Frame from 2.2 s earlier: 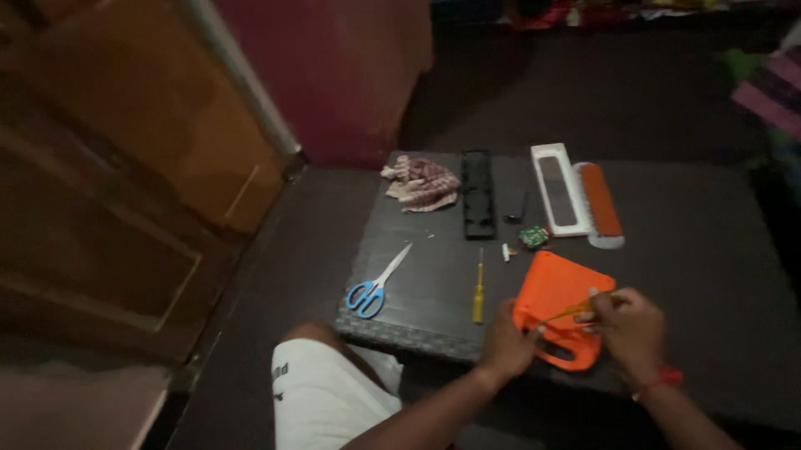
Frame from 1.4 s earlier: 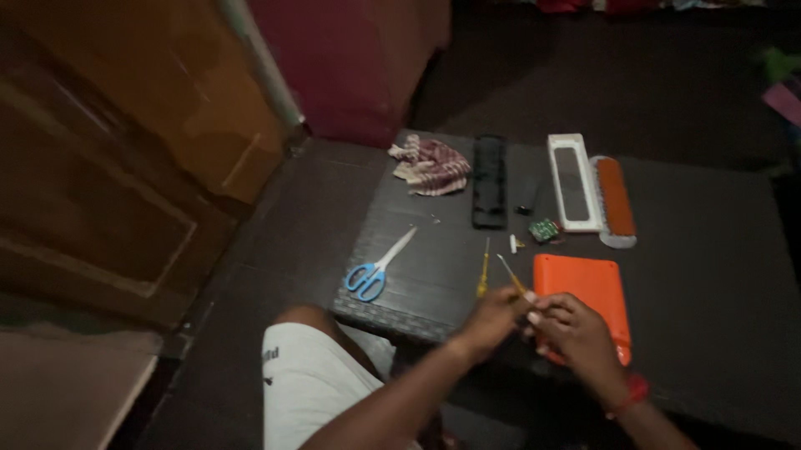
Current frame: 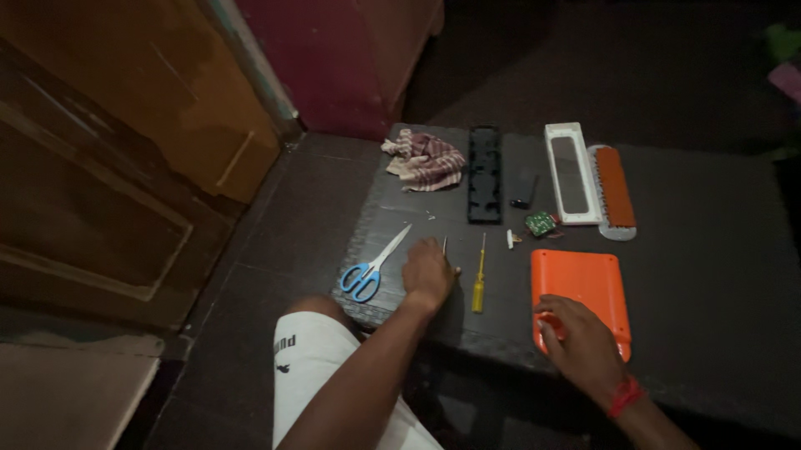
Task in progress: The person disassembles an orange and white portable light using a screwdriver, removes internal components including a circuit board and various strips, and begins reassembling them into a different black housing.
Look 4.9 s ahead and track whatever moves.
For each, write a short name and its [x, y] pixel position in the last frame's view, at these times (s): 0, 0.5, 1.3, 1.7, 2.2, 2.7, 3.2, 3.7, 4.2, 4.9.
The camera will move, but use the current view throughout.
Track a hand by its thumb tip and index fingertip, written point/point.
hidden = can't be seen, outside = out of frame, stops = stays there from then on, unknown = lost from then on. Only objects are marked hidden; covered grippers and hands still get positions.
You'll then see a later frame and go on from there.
orange plastic case with handle: [579, 301] [579, 301] [579, 301] [562, 306] [567, 306] [577, 302] [576, 303] [577, 308] [564, 329] [570, 336]
long yellow screwdriver: [479, 276] [483, 275] [610, 294] [598, 310] [602, 299] [594, 290] [589, 291] [584, 284] [565, 270] [571, 270]
left hand: [459, 267]/[438, 250] [485, 290]/[471, 291] [516, 299]/[506, 284] [521, 274]/[506, 262] [526, 279]/[531, 268] [536, 281]/[540, 264] [538, 281]/[541, 266] [539, 284]/[544, 268] [534, 294]/[541, 286] [533, 299]/[540, 290]
right hand: [541, 327]/[539, 311] [539, 330]/[538, 308] [585, 290]/[580, 284] [583, 312]/[570, 310] [584, 300]/[574, 286] [561, 303]/[570, 273] [559, 304]/[566, 283] [556, 297]/[565, 272] [562, 273]/[550, 239] [535, 278]/[554, 269]

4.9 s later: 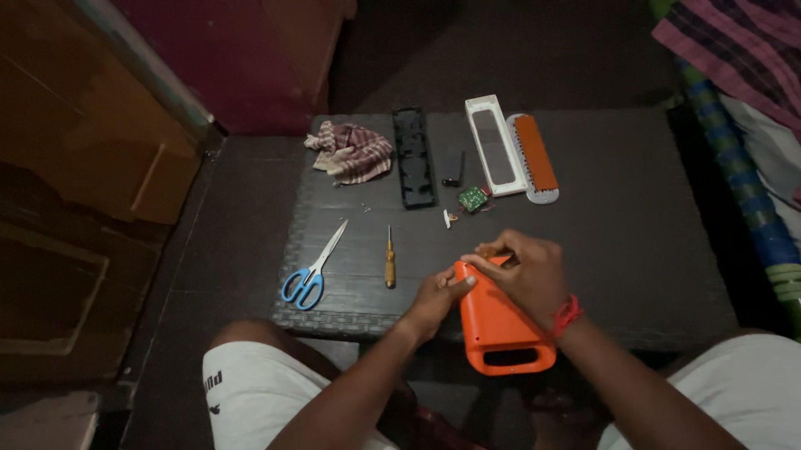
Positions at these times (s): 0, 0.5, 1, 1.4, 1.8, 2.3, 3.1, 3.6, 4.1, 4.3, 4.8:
right hand: [467, 261]/[484, 249] [476, 259]/[452, 238] [461, 259]/[485, 254] [476, 255]/[465, 210] [478, 240]/[468, 217] [464, 243]/[490, 238] [483, 243]/[463, 235] [464, 246]/[478, 237] [460, 253]/[476, 232] [464, 258]/[461, 217] [483, 249]/[467, 240]

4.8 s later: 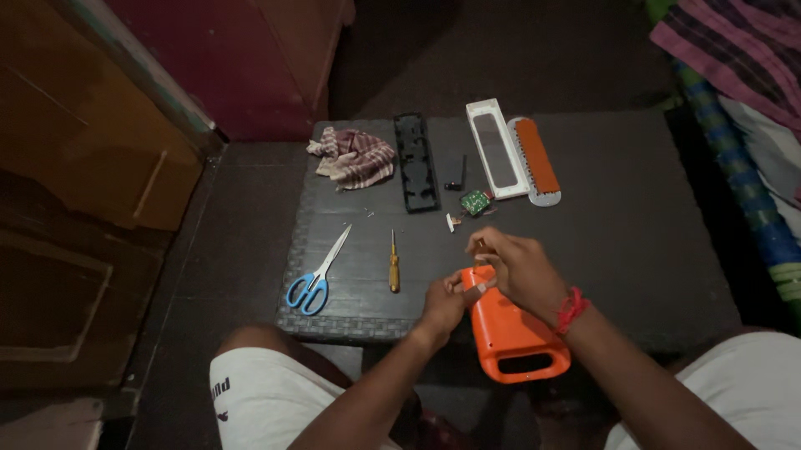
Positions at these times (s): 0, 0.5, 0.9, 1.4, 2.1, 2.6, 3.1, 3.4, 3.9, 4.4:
orange plastic case with handle: [514, 323] [514, 325] [511, 327] [504, 314] [480, 335] [476, 339] stops
long yellow screwdriver: [483, 255] [486, 251] [487, 259] [501, 250] [507, 249] [501, 255] [499, 254] [497, 255] stops
left hand: [483, 287]/[483, 273] [485, 289]/[484, 277] [483, 289]/[485, 278] [475, 278]/[475, 267] [485, 298]/[481, 295] [486, 303]/[479, 289] [485, 304]/[480, 288] [486, 298]/[474, 296] stops
right hand: [488, 255]/[473, 247] [468, 257]/[488, 248] [464, 263]/[493, 261] [482, 256]/[494, 245] [513, 254]/[509, 233] [511, 254]/[484, 226] [507, 251]/[487, 212] [508, 252]/[481, 229] [501, 250]/[485, 242] [488, 251]/[493, 242]

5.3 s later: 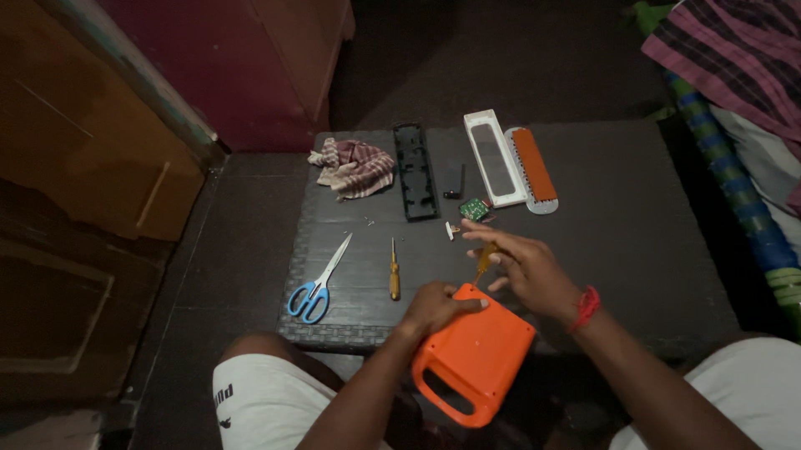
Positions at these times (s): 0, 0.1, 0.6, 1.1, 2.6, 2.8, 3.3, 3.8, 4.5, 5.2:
orange plastic case with handle: [474, 352] [474, 354] [482, 357] [484, 356] [494, 322] [497, 308] [495, 318] [494, 301] [515, 300] [512, 299]
long yellow screwdriver: [484, 261] [483, 264] [476, 268] [477, 269] [572, 241] [574, 245] [547, 268] [546, 265] [535, 251] [512, 265]
left hand: [484, 307]/[467, 310] [481, 308]/[466, 312] [482, 310]/[464, 314] [483, 309]/[462, 315] [471, 284]/[457, 284] [465, 291]/[444, 281] [475, 284]/[455, 269] [469, 282]/[463, 263] [482, 290]/[478, 271] [480, 288]/[478, 273]
right hand: [492, 258]/[465, 236] [494, 257]/[468, 243] [482, 259]/[469, 259] [473, 257]/[474, 250] [607, 209]/[595, 221] [620, 211]/[600, 230] [587, 240]/[570, 250] [593, 241]/[573, 247] [553, 245]/[560, 234] [520, 267]/[522, 251]

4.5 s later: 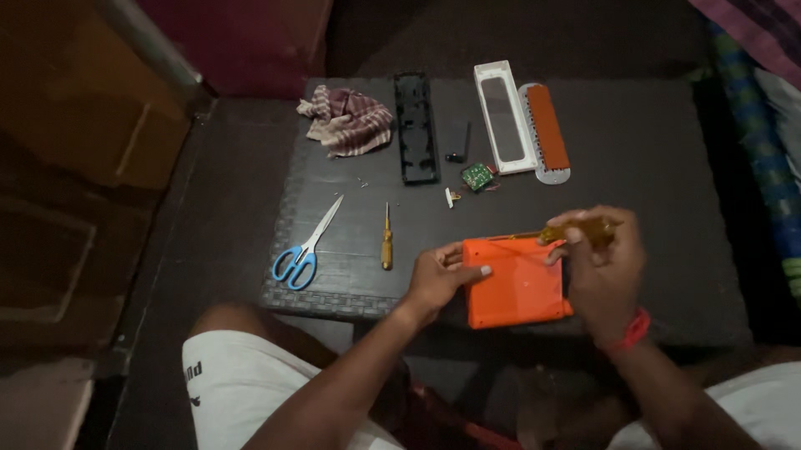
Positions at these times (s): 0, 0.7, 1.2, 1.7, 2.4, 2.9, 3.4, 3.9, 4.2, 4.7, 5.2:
orange plastic case with handle: [521, 281] [517, 280] [513, 288] [517, 297] stops
long yellow screwdriver: [551, 234] [523, 248] [489, 239] [489, 242] [507, 242] [492, 234] [492, 240] [501, 240] [491, 243] [500, 242] [488, 241]
left hand: [486, 269]/[482, 247] [484, 267]/[482, 249] [477, 257]/[468, 253] [483, 264]/[470, 258] stops
right hand: [572, 229]/[581, 216] [532, 250]/[535, 232] [502, 250]/[472, 205] [493, 247]/[464, 219] [478, 247]/[486, 205] [480, 246]/[481, 226] [486, 244]/[482, 193] [477, 245]/[501, 235] [497, 246]/[473, 206] [476, 250]/[501, 237] [500, 241]/[478, 217]

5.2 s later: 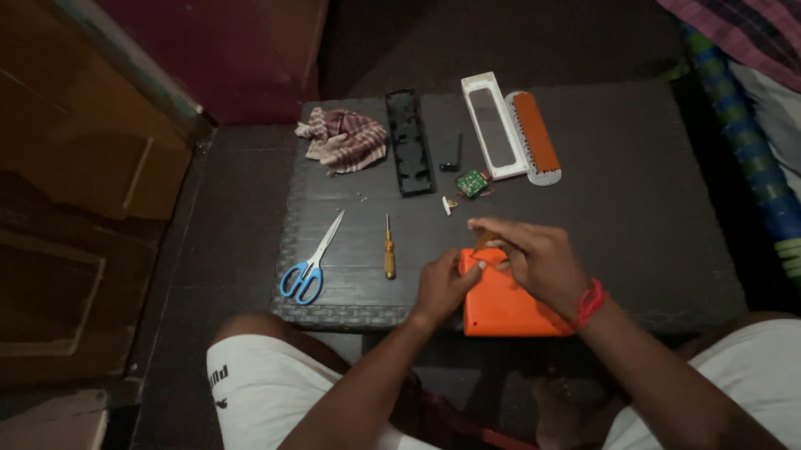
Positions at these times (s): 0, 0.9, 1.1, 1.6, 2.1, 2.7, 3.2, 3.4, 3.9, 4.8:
right hand: [494, 239]/[472, 218] [492, 247]/[469, 222] [484, 247]/[478, 228] [470, 248]/[491, 236] [493, 247]/[467, 226] [472, 248]/[491, 238] [495, 265]/[469, 238] [496, 268]/[463, 238] [483, 256]/[481, 234] [471, 264]/[463, 225]

